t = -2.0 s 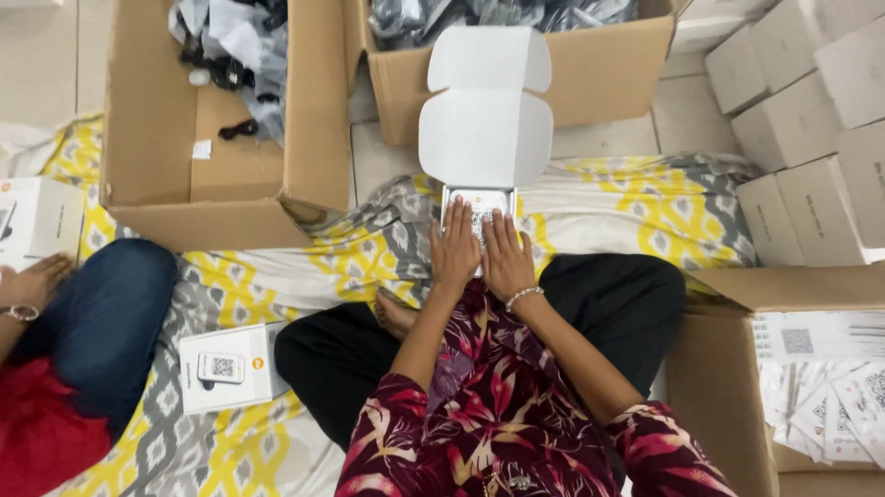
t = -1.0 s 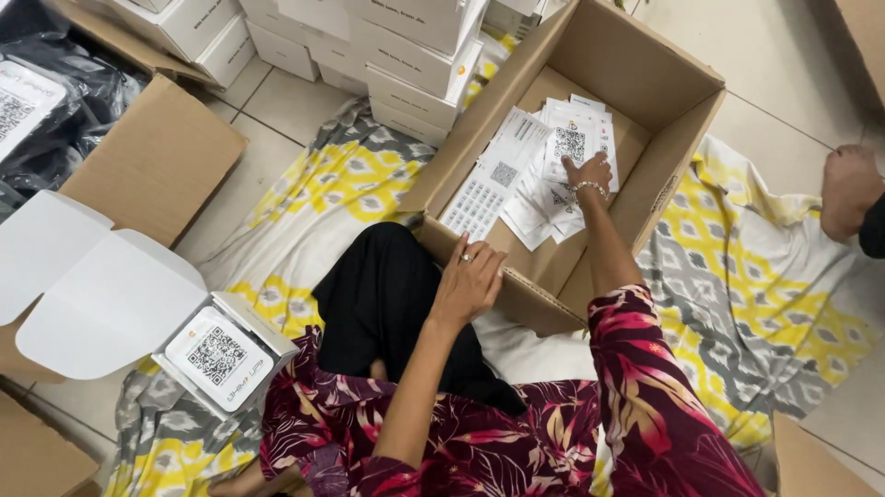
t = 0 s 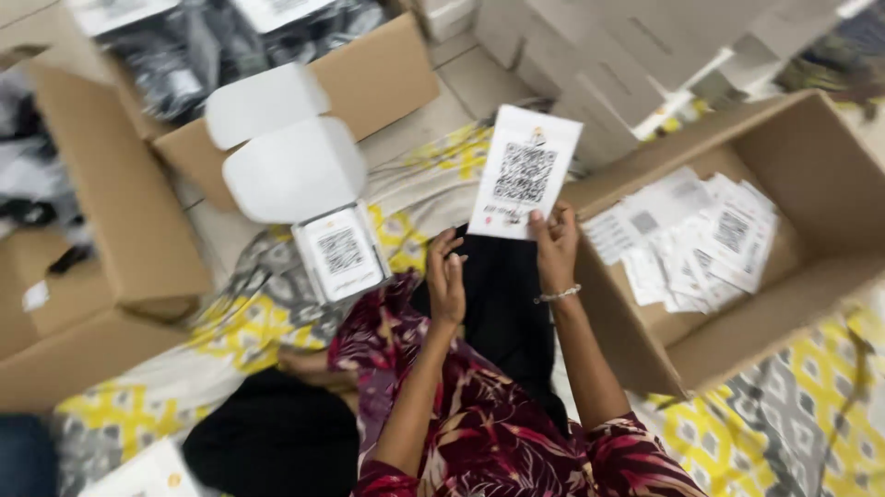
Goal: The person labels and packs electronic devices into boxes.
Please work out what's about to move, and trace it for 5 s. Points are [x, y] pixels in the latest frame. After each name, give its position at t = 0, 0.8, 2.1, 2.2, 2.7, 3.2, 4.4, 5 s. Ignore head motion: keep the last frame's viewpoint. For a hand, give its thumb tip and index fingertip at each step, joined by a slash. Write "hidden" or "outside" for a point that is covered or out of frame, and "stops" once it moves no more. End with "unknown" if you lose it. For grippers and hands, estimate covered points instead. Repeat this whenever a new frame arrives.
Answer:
white product box with hinged lid: [336, 248] [336, 248] [357, 252] [358, 250] [361, 250] [358, 236] [355, 248] [357, 257]
QR code card: [524, 173] [334, 255] [337, 269] [337, 269] [337, 269] [337, 269] hidden hidden
left hand: [463, 258]/[461, 237] [344, 285]/[332, 281] [317, 256]/[312, 252] [319, 257]/[315, 253] [339, 269]/[341, 267] [346, 264]/[347, 270] [360, 288]/[352, 282] [346, 276]/[316, 262]
right hand: [539, 214]/[546, 204] [384, 261]/[396, 254] [388, 242]/[381, 220] [383, 239]/[380, 221] [378, 236]/[376, 211] [364, 227]/[364, 212] [398, 231]/[350, 220] [367, 268]/[361, 236]

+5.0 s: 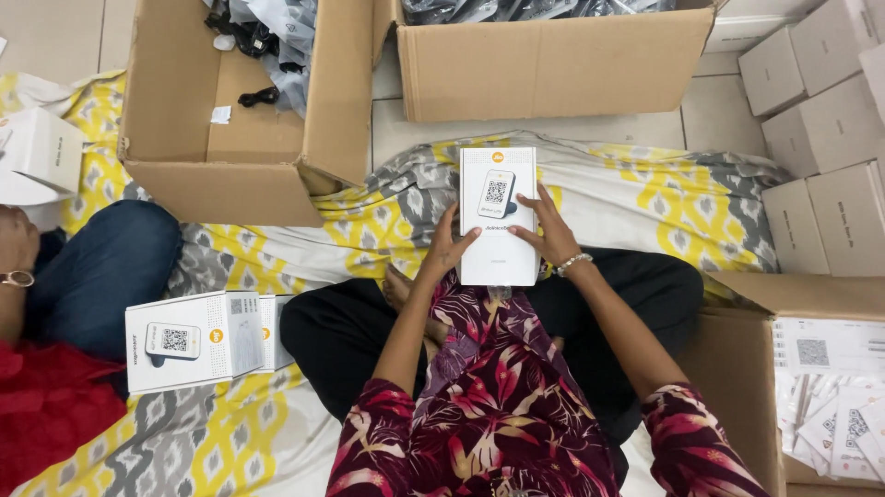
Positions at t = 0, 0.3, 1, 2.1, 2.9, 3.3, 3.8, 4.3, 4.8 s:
white product box with hinged lid: [498, 215] [496, 216] [486, 210] [491, 203] [500, 229] [525, 237] [695, 99] outside outside
left hand: [480, 228]/[455, 200] [473, 223]/[457, 197] [432, 205]/[445, 204] [478, 245]/[459, 195] [480, 267]/[463, 198] [487, 262]/[508, 235] [562, 228]/[546, 190] [561, 247]/[556, 219] [551, 249]/[548, 221]
right hand: [509, 232]/[518, 199] [519, 218]/[532, 193] [550, 201]/[533, 160] [514, 228]/[514, 176] [533, 259]/[533, 215] [575, 239]/[537, 250] [727, 166]/[684, 149] outside outside

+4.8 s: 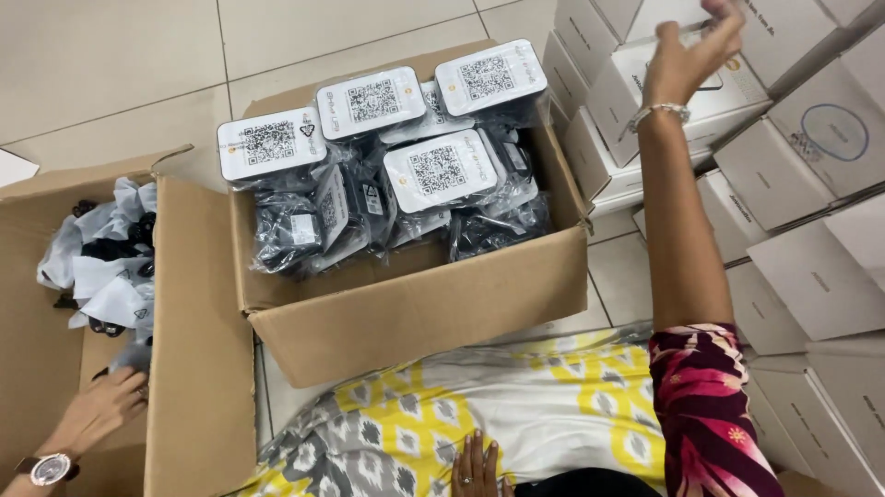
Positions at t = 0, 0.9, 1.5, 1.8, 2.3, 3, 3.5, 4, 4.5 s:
white product box with hinged lid: outside outside outside outside outside [430, 463] [432, 465] [429, 460] [424, 467]
left hand: [503, 471]/[490, 440] [511, 496]/[492, 455] outside outside outside outside/[436, 486] outside/[419, 491] outside/[419, 484] outside
right hand: [674, 24]/[714, 5] [473, 437]/[479, 414] outside outside outside outside/[427, 455] outside outside outside

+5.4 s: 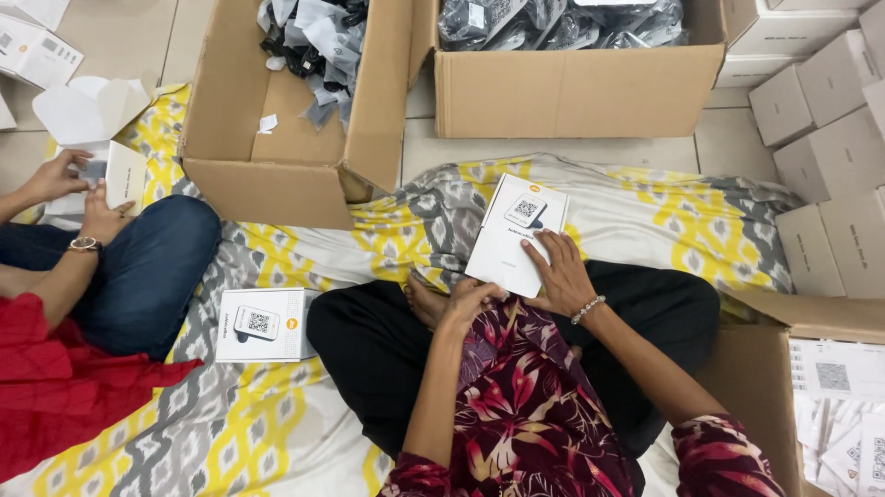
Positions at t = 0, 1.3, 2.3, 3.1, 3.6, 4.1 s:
left hand: [499, 289]/[500, 288] [532, 286]/[517, 268] [535, 277]/[514, 276] [521, 285]/[515, 273] [525, 277]/[514, 265] [516, 271]/[512, 267]
right hand: [525, 297]/[524, 241] [570, 197]/[574, 210] [533, 248]/[523, 231] [529, 254]/[507, 212] [522, 256]/[499, 216] [518, 259]/[512, 210]

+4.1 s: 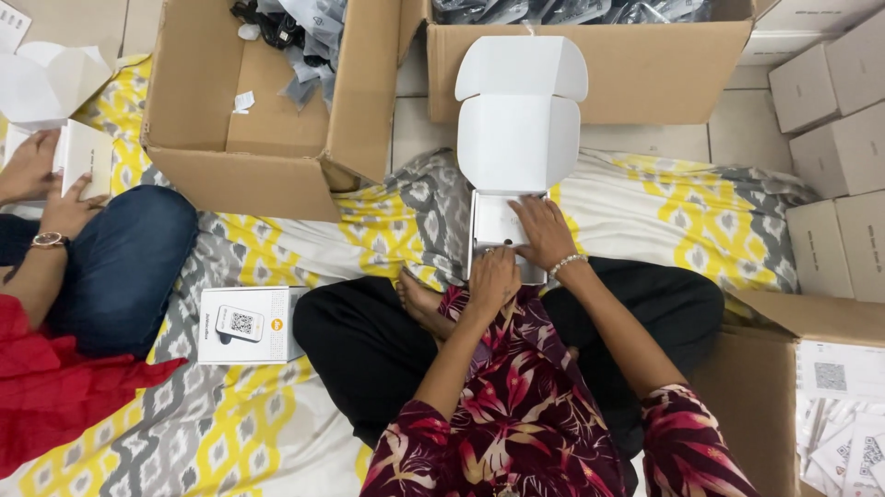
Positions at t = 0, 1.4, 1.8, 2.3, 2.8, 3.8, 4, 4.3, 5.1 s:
white QR code device: outside outside outside outside outside [587, 225] [546, 283] [512, 318] [505, 359]
left hand: [512, 264]/[509, 259] [493, 247]/[487, 219] [479, 231]/[476, 193] [473, 232]/[480, 189] [470, 233]/[478, 192] [541, 328]/[518, 248] [555, 360]/[529, 299] [513, 333]/[491, 309] [497, 329]/[490, 289]
right hand: [515, 251]/[510, 199] [534, 239]/[534, 204] [535, 237]/[527, 198] [565, 174]/[557, 160] outside [588, 253]/[571, 241] [548, 312]/[531, 306] [513, 348]/[494, 344] [519, 382]/[502, 348]

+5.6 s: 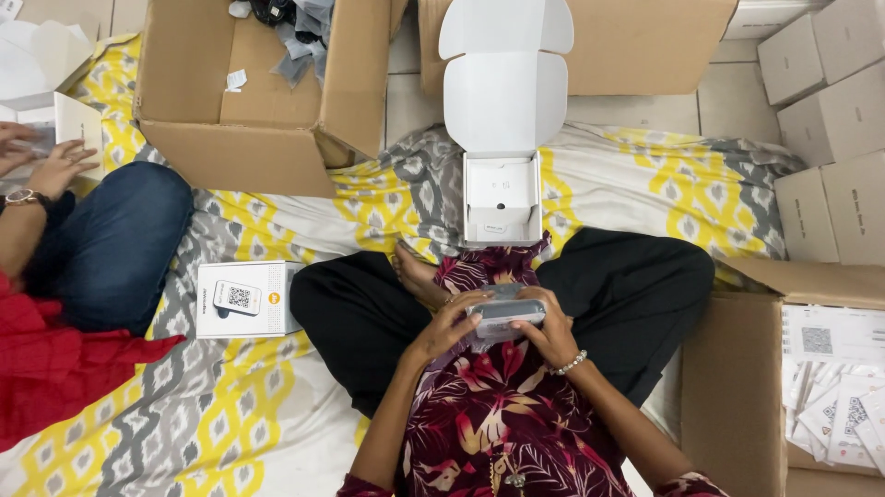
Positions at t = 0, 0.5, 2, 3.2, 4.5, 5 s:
white product box with hinged lid: [501, 197] [501, 197] [501, 197] [508, 187] [547, 188] [547, 188]
white QR code device: [503, 312] [506, 277] [502, 190] [510, 186] stops
left hand: [478, 315]/[493, 300] [487, 255]/[483, 257] [500, 185]/[500, 174] [497, 225]/[477, 189] [692, 315]/[740, 318] [685, 318]/[716, 323]
right hand: [512, 322]/[521, 297] [529, 283]/[530, 263] [525, 190]/[518, 176] [525, 244]/[540, 181] [874, 409]/outside [880, 388]/outside

